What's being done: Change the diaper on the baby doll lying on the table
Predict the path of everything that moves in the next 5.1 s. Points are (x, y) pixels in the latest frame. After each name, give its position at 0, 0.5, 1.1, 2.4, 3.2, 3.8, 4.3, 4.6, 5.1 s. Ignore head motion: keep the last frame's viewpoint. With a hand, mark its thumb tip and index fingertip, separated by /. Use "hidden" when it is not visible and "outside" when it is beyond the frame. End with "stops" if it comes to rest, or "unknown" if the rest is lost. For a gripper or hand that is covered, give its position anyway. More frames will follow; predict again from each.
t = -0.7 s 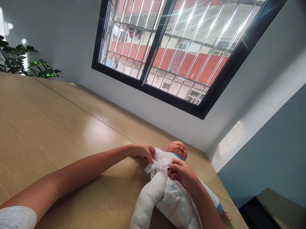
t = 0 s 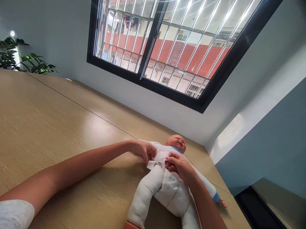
white patterned diaper: (171, 188) (171, 188) (171, 189) (169, 188) (166, 192) (166, 201) (181, 184) (172, 195) (172, 191)
left hand: (145, 166)/(154, 159) (149, 167)/(154, 162) (153, 164)/(149, 164) (149, 150)/(153, 151) (148, 147)/(146, 148) (163, 159)/(167, 157) (169, 165)/(176, 161) (171, 172)/(175, 168) (176, 174)/(174, 166)
right hand: (165, 157)/(169, 162) (162, 158)/(166, 161) (162, 158)/(166, 163) (162, 157)/(167, 163) (152, 164)/(147, 161) (147, 169)/(152, 180) (143, 179)/(152, 173) (165, 177)/(164, 181) (189, 176)/(191, 184)

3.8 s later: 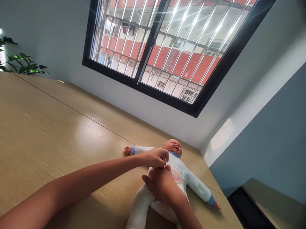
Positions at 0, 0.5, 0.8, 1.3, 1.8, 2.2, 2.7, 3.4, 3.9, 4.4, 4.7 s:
white patterned diaper: (165, 207) (179, 189) (172, 201) (171, 196) stops
left hand: (161, 164)/(165, 162) (167, 170)/(174, 166) (169, 177)/(173, 172) (173, 179)/(172, 171) (172, 177)/(174, 174) (173, 177)/(174, 175) stops
right hand: (146, 175)/(151, 186) (143, 186)/(151, 179) (164, 183)/(163, 187) (186, 180)/(188, 188) (182, 180)/(185, 189) (184, 179)/(187, 192) stops

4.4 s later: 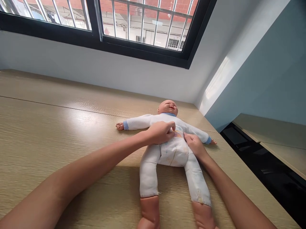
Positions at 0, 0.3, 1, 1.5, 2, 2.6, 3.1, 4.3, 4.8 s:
left hand: (173, 133)/(175, 131) (173, 133)/(174, 131) (175, 133)/(175, 131) (165, 123)/(167, 122) (153, 119)/(152, 118) (157, 143)/(165, 135) (157, 139)/(165, 137) (156, 137)/(161, 137) (167, 134)/(167, 127)
right hand: (184, 133)/(188, 142) (183, 133)/(188, 142) (183, 133)/(188, 143) (192, 132)/(194, 136) (192, 134)/(192, 130) (188, 147)/(188, 147) (182, 144)/(189, 146) (183, 141)/(191, 144) (183, 134)/(184, 139)

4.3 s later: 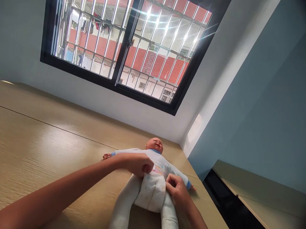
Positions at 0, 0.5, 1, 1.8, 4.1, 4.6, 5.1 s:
left hand: (139, 174)/(144, 174) (150, 172)/(151, 165) (150, 177)/(155, 169) (151, 179)/(154, 169) (155, 171)/(153, 169) stops
right hand: (164, 182)/(171, 187) (164, 174)/(165, 180) (162, 176)/(160, 172) (161, 174)/(160, 174) unknown

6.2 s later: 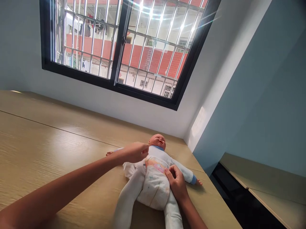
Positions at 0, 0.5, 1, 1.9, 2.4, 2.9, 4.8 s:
white patterned diaper: (155, 184) (154, 190) (155, 189) hidden hidden outside outside
left hand: (148, 158)/(145, 159) (157, 176)/(153, 168) (156, 175)/(153, 167) (145, 188)/(157, 172) (148, 183)/(154, 172) (148, 182)/(155, 171) (128, 181)/(155, 173)
right hand: (166, 168)/(169, 175) (169, 164)/(173, 178) (177, 169)/(184, 184) unknown

